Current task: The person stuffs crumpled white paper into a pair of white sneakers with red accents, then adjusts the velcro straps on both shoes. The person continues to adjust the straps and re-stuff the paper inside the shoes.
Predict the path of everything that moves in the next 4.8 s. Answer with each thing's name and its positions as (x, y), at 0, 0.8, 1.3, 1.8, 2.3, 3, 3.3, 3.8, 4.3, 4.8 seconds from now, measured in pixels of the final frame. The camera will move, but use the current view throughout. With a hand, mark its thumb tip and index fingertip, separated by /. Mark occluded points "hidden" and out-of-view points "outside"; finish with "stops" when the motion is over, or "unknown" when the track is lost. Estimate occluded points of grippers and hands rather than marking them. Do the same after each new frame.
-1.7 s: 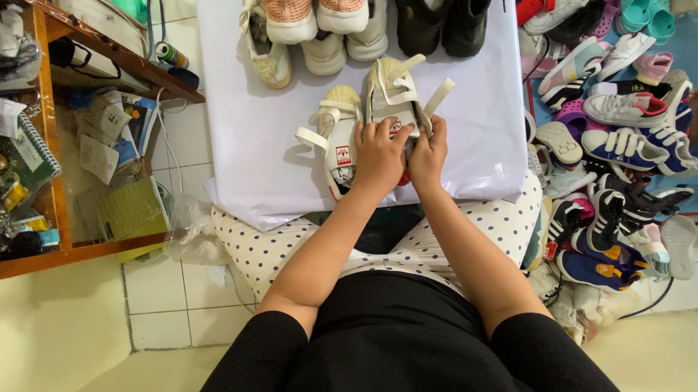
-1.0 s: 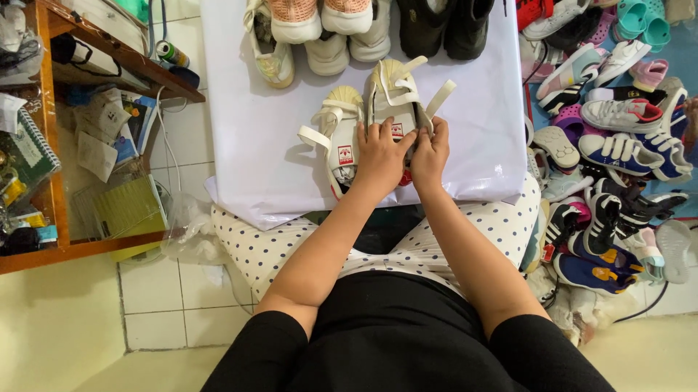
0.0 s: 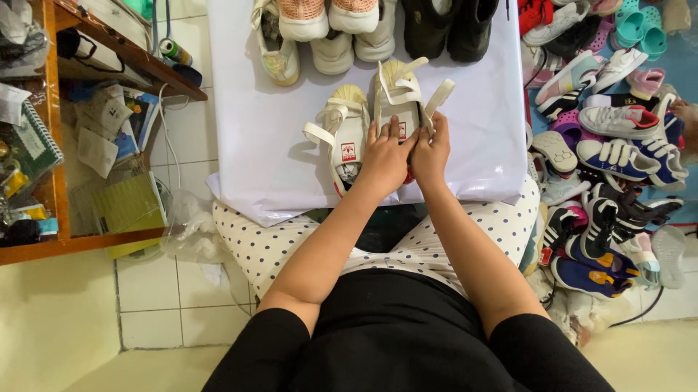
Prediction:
left hand: (400, 156)/(419, 130) (402, 163)/(416, 131) (404, 169)/(414, 129) (393, 123)/(395, 106) (391, 125)/(390, 93) (393, 127)/(388, 84) (379, 126)/(376, 97) (379, 121)/(379, 100) (381, 121)/(381, 102) (386, 123)/(380, 127)
right hand: (425, 130)/(428, 111) (425, 130)/(428, 114) (423, 129)/(428, 113) (426, 131)/(432, 110) (423, 130)/(427, 112) (419, 132)/(423, 110) (419, 134)/(422, 106) (426, 141)/(429, 116) (477, 88)/(475, 81) (403, 114)/(400, 95)

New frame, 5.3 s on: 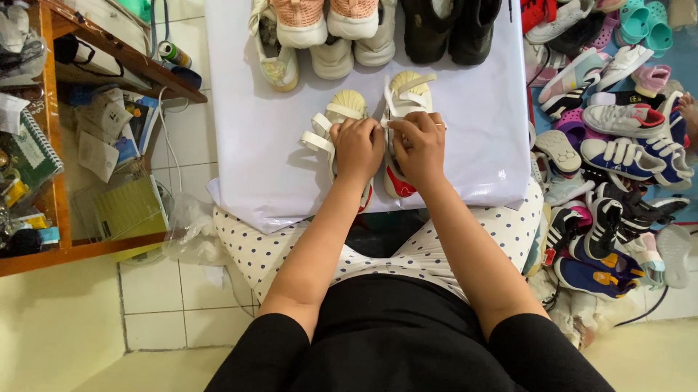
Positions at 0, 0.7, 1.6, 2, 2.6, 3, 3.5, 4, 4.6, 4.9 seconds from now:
left hand: (380, 126)/(378, 135) (375, 123)/(379, 130) (380, 125)/(375, 133) (374, 121)/(371, 129) (389, 118)/(374, 131) (375, 115)/(374, 130) (349, 116)/(362, 124) (357, 114)/(362, 121) (388, 118)/(380, 114) (383, 116)/(376, 117)
right hand: (398, 129)/(391, 126) (396, 135)/(390, 133) (398, 137)/(390, 127) (396, 135)/(390, 123) (400, 129)/(393, 119) (382, 136)/(385, 123) (389, 136)/(385, 125) (396, 135)/(395, 122) (401, 138)/(428, 114) (402, 137)/(421, 131)

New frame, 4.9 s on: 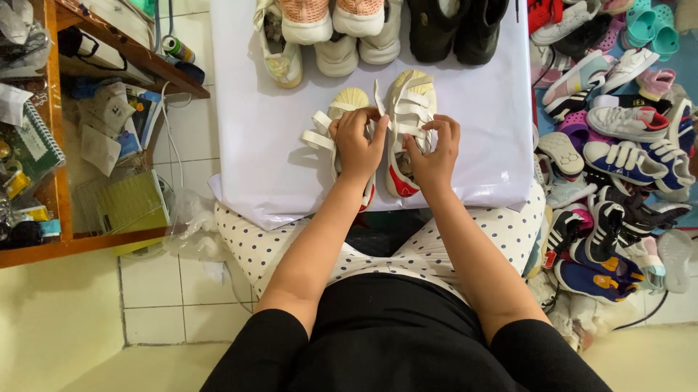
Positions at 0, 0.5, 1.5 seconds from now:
left hand: (388, 114)/(381, 115) (402, 126)/(398, 114) (394, 120)/(398, 111)
right hand: (407, 135)/(426, 130) (408, 133)/(422, 126) (421, 123)/(416, 121)

